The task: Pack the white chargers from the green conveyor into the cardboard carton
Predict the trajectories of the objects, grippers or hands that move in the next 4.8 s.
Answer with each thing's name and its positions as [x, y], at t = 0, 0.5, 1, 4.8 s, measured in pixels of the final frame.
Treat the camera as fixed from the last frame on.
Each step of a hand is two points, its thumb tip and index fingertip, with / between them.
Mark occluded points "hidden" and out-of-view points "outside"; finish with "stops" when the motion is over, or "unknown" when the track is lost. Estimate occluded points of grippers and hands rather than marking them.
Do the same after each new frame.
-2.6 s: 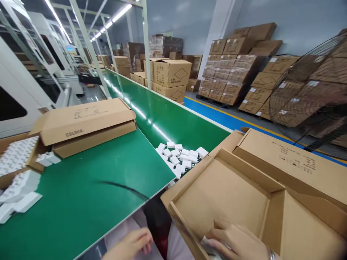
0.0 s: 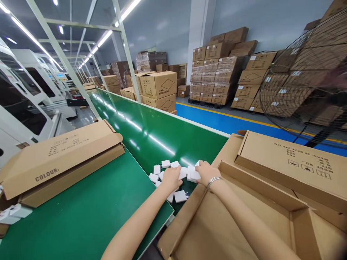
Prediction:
pair of white USB chargers: [182, 174] [184, 170] [204, 212] [208, 219]
pair of white USB chargers: [194, 173] [194, 172] [225, 214] hidden
left hand: [178, 180]/[180, 173] [189, 174]/[188, 168] [211, 229]/[210, 211] [206, 228]/[213, 213]
right hand: [194, 179]/[194, 174] [192, 176]/[193, 171] [216, 224]/[212, 209] unknown

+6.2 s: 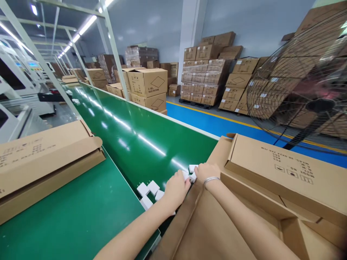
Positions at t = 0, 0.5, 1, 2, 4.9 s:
pair of white USB chargers: [185, 176] [186, 191] [177, 178] [167, 218] outside
white USB charger: [193, 168] [196, 157] [192, 169] [184, 173] [182, 185]
left hand: [185, 180]/[182, 178] [182, 181]/[188, 177] [184, 187]/[180, 172] [165, 200]/[171, 205] outside
right hand: [193, 171]/[198, 172] [195, 160]/[198, 159] [191, 173]/[191, 168] [182, 175]/[184, 171] [180, 188]/[183, 183]

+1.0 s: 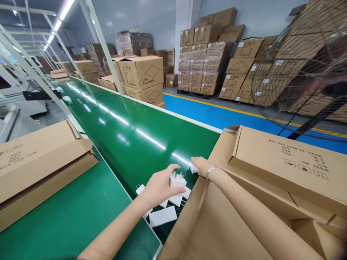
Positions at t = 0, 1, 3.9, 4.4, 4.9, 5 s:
pair of white USB chargers: [177, 182] [167, 233] outside outside outside outside
white USB charger: [194, 168] [185, 173] [183, 187] [186, 188] outside outside
left hand: [185, 192]/[181, 174] [164, 212]/[172, 215] outside unknown
right hand: [193, 172]/[192, 166] [183, 175]/[185, 171] [181, 190]/[184, 185] [184, 183]/[186, 180] outside outside

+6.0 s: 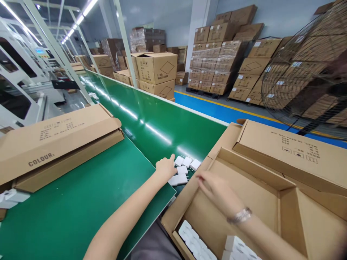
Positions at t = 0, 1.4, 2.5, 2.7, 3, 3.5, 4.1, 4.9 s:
pair of white USB chargers: [179, 171] [175, 168] [198, 186] [208, 207] [211, 219] [212, 220] [211, 219] [214, 239]
pair of white USB chargers: [191, 163] [189, 159] [227, 201] [235, 218] [241, 228] [243, 227] [240, 225] [229, 253]
left hand: [173, 173]/[173, 161] [175, 174]/[177, 164] [199, 195]/[205, 181] [217, 223]/[222, 206] [221, 236]/[225, 217] [222, 236]/[226, 217] [221, 232]/[225, 212] [206, 242]/[207, 232]
right hand: [196, 184]/[192, 184] [184, 157]/[187, 154] [234, 200]/[221, 194] [245, 214]/[221, 205] [247, 224]/[220, 212] [247, 220]/[227, 213] [244, 218]/[219, 211] [212, 252]/[207, 236]

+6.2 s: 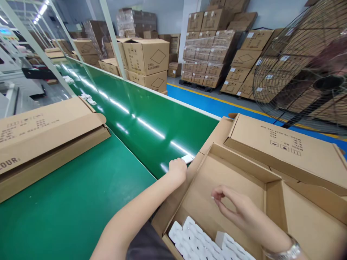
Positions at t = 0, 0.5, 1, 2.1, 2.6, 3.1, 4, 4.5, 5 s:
pair of white USB chargers: [176, 168] [173, 163] [173, 183] [213, 213] hidden hidden hidden hidden hidden
white USB charger: [187, 159] [184, 159] [200, 192] [217, 178] [201, 190] [186, 202] [183, 216] stops
left hand: [185, 173]/[182, 167] [176, 166]/[172, 160] [171, 173]/[175, 177] [217, 228]/[213, 198] unknown
right hand: [218, 199]/[213, 202] [182, 162]/[183, 158] [196, 197]/[191, 183] [216, 184]/[218, 171] unknown

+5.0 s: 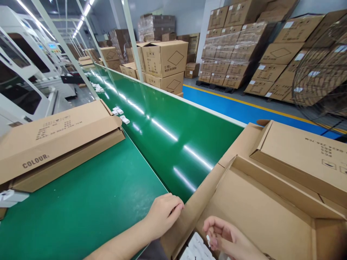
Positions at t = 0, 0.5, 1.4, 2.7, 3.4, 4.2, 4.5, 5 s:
right hand: [209, 244]/[204, 235] [206, 243]/[205, 236] [216, 224]/[209, 209] [228, 209]/[231, 224] [224, 208]/[223, 227] [224, 209]/[227, 224] stops

